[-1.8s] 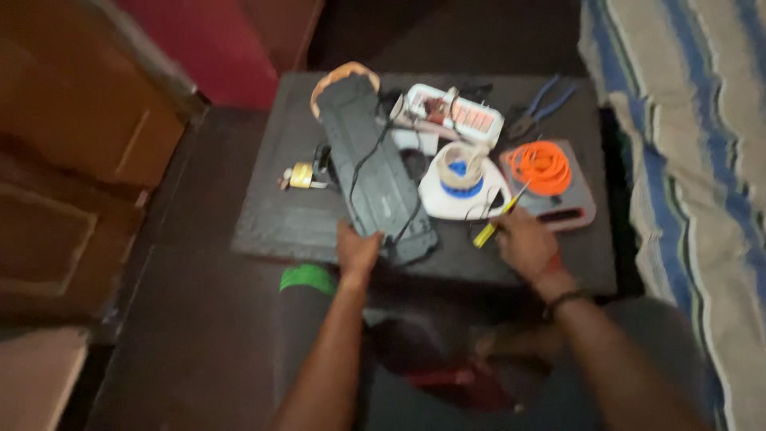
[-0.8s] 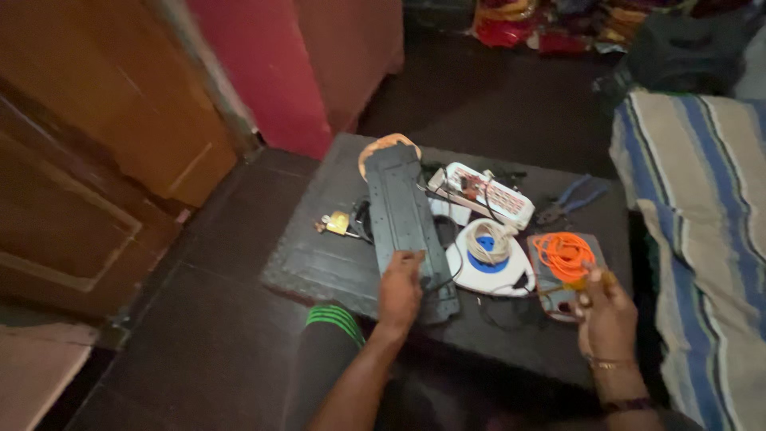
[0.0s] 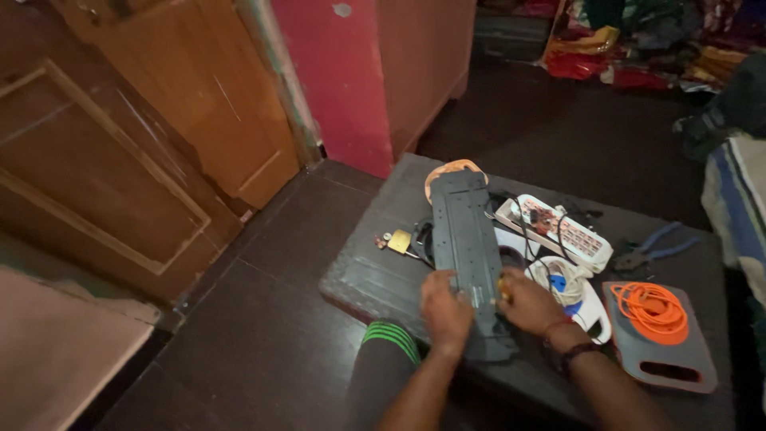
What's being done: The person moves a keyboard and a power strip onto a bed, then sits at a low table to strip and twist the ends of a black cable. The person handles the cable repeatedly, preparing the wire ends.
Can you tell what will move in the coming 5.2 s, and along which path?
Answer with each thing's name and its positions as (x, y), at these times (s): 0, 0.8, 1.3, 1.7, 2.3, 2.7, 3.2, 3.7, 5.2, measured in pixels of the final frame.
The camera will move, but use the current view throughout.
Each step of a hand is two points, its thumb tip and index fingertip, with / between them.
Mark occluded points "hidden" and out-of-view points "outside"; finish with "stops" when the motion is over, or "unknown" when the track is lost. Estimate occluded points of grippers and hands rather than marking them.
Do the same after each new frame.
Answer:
black keyboard with orange keys: (469, 261) (470, 245) (589, 241) outside outside outside stops
yellow screwdriver: (504, 291) (524, 272) (625, 346) outside outside outside stops
blue and beige striped bedsheet: (742, 227) (742, 227) (742, 227) (742, 227) (742, 227) outside outside outside outside
left hand: (460, 297)/(451, 277) (466, 273)/(469, 265) (524, 320)/(527, 284) outside outside outside outside outside outside
right hand: (497, 300)/(498, 287) (501, 267)/(516, 262) (645, 284)/(607, 277) outside outside outside outside outside outside

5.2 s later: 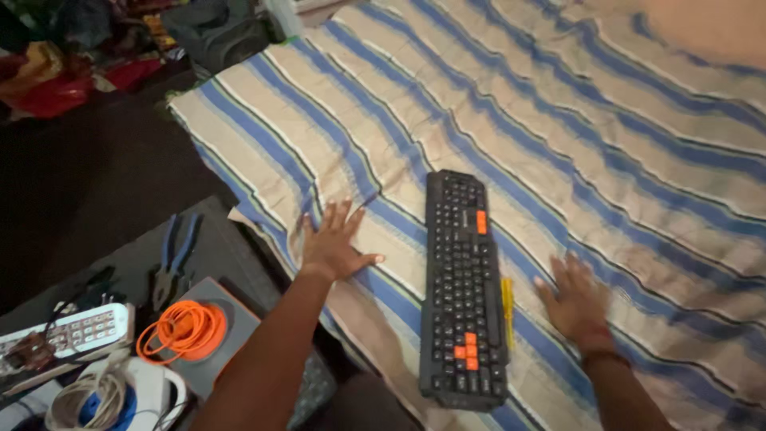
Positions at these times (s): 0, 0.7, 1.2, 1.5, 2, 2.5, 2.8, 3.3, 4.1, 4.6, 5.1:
grey extension reel with orange cord: (201, 341) (201, 341) (201, 341) (204, 354) (224, 329) (392, 221) (385, 218) stops
white and blue extension reel: (114, 401) (114, 401) (114, 401) (114, 401) (114, 401) (114, 401) (114, 401) outside outside outside (572, 406)
left hand: (384, 261)/(360, 206) outside/(191, 388) outside outside (204, 396)/(182, 354) (293, 354)/(279, 301) (186, 427)/(142, 379) outside outside outside outside
right hand: (539, 285)/(559, 257) (356, 340)/(376, 290) (190, 345)/(227, 304) (174, 345)/(220, 302) (215, 319)/(218, 301) (402, 221)/(428, 218) (283, 277)/(300, 239) (103, 397)/(141, 352) (87, 395)/(93, 370) (274, 366)/(284, 332) (605, 373)/(582, 366)

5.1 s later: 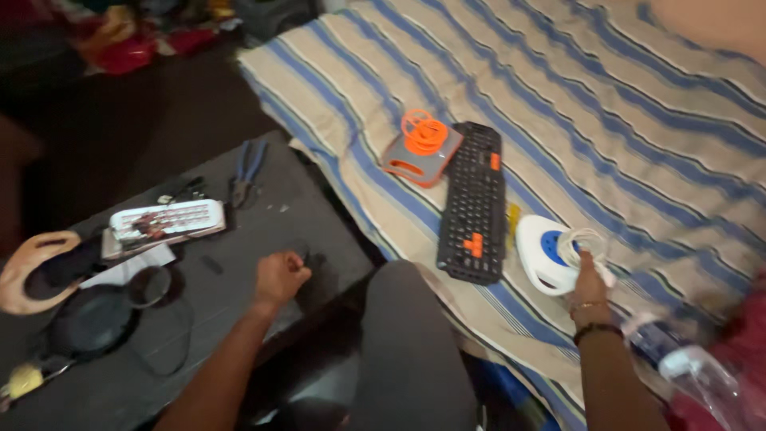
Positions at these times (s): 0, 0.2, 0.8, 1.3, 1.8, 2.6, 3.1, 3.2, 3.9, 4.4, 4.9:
white and blue extension reel: (555, 253) (560, 252) (657, 274) (657, 274) (657, 274) hidden hidden hidden hidden hidden hidden
thin black wire bundle: (309, 261) (378, 237) (575, 233) (695, 282) hidden hidden hidden hidden hidden hidden hidden
blue-handled pliers: (247, 172) (247, 172) (247, 172) (247, 172) (247, 172) (247, 172) (247, 172) (247, 172) (261, 171) (266, 197) (262, 196)
black plastic ring: (150, 285) (150, 285) (150, 285) (150, 285) (150, 285) (165, 272) (178, 274) stops
left hand: (308, 269)/(299, 265) (367, 239)/(365, 231) (577, 250)/(586, 231) (506, 249)/(516, 201) (233, 289)/(199, 263) (177, 319)/(144, 309) (199, 303)/(152, 279) (207, 305)/(174, 277) (208, 281)/(186, 259) (278, 230)/(257, 210) (295, 231)/(266, 212)
right hand: (587, 246)/(572, 250) (590, 256)/(593, 285) (544, 240)/(545, 227) (612, 269)/(666, 236) (300, 234)/(299, 191) (186, 299)/(175, 274) (216, 222)/(203, 188) (219, 225)/(205, 187) (274, 181)/(250, 167) (294, 199)/(264, 175) (291, 209)/(268, 185)

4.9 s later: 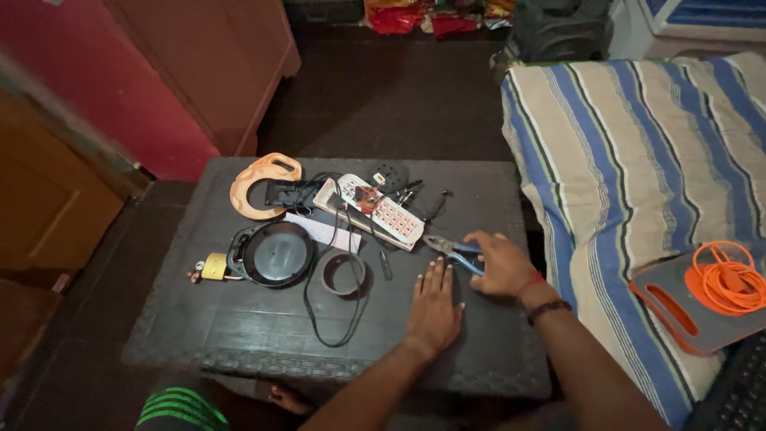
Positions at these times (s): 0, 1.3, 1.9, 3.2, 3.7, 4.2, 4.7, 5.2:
blue-handled pliers: (456, 251) (630, 220) stops
white LED emergency lamp: (373, 212) (373, 212) (373, 212) (373, 212) (373, 212) (373, 212) (350, 208) (353, 247)
small circuit board: (366, 199) (366, 199) (366, 199) (366, 199) (366, 199) (366, 199) (362, 201) (370, 237)
short thick black cable: (375, 211) (375, 211) (375, 211) (375, 211) (375, 211) (375, 211) (352, 233) (317, 269)
left hand: (464, 304)/(447, 264) (446, 300)/(439, 270) (440, 295)/(433, 262) (447, 298)/(438, 268) (446, 296)/(442, 266) (344, 278)/(343, 247) (334, 279)/(335, 246) (348, 268)/(345, 261)
right hand: (474, 280)/(467, 241) (456, 282)/(456, 259) (474, 275)/(464, 268) (505, 263)/(503, 261) (464, 294)/(459, 279) (424, 263)/(425, 235) (362, 248)/(369, 193) (365, 289)/(376, 237)

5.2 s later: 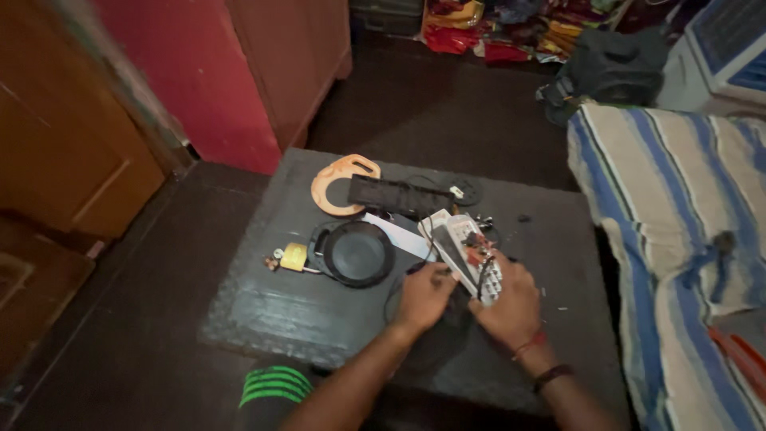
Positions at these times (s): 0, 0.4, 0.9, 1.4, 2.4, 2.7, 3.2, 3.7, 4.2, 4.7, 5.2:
white LED emergency lamp: (464, 255) (461, 280) (463, 283) (452, 281) (430, 318) (428, 329) (437, 327) (432, 331) (434, 315) (460, 313) (465, 316)
small circuit board: (478, 248) (474, 269) (501, 292) (537, 309) (547, 308) (536, 309) (555, 323) (542, 310) (534, 315) (536, 307) (567, 300)
short thick black cable: (483, 275) (493, 316) (549, 303) (590, 429) stops
left hand: (457, 275)/(447, 268) (462, 279)/(466, 275) (447, 283)/(456, 278) (429, 273)/(439, 268) (413, 303)/(409, 304) (412, 298)/(410, 304) (421, 324)/(413, 315) (423, 308)/(407, 297) (421, 297)/(409, 302) (446, 291)/(433, 302) (451, 290)/(441, 312)
right hand: (476, 298)/(494, 249) (469, 325)/(490, 275) (525, 310)/(535, 281) (549, 325)/(559, 295) (523, 320)/(543, 309) (533, 314)/(540, 303) (545, 320)/(550, 310) (560, 299)/(565, 289) (551, 295)/(540, 295) (558, 299)/(541, 295) (569, 292)/(583, 284)

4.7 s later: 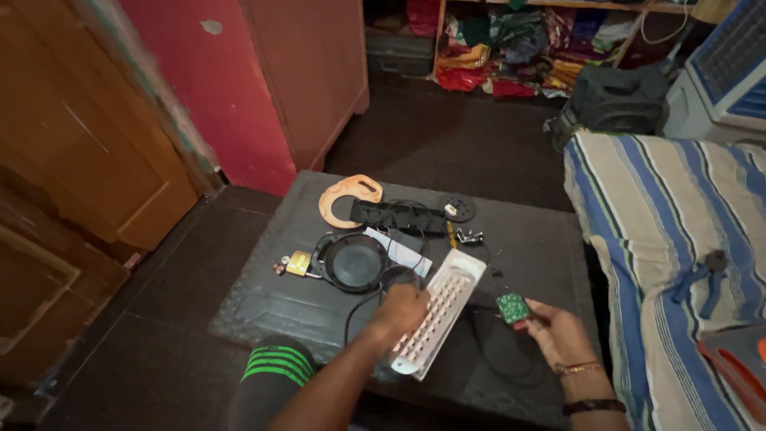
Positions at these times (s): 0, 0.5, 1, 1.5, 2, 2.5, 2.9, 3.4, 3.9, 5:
white LED emergency lamp: (438, 314) (440, 314) (442, 314) (452, 310) (423, 279) (407, 268) (404, 262) (369, 268) (386, 277) (352, 260)
small circuit board: (512, 309) (531, 294) (550, 293) (465, 283) (415, 259) (402, 247) (398, 242) (361, 250) (381, 257) (342, 231)
flat white and orange strip: (399, 251) (399, 251) (399, 251) (399, 251) (399, 251) (399, 251) (399, 251) (384, 229) (426, 243) (313, 249)
left hand: (426, 294)/(416, 307) (429, 292)/(421, 314) (431, 293)/(427, 311) (437, 295)/(442, 307) (405, 265)/(411, 277) (389, 253)/(393, 267) (387, 247)/(391, 258) (351, 254)/(355, 266) (371, 262)/(374, 271) (335, 252)/(349, 253)
right hand: (535, 303)/(521, 300) (537, 290)/(550, 283) (559, 281)/(536, 283) (466, 300)/(476, 261) (449, 266)/(447, 255) (486, 237)/(488, 229) (479, 243)/(476, 231) (419, 267)/(426, 253) (500, 270)/(504, 274) (398, 269)/(385, 246)

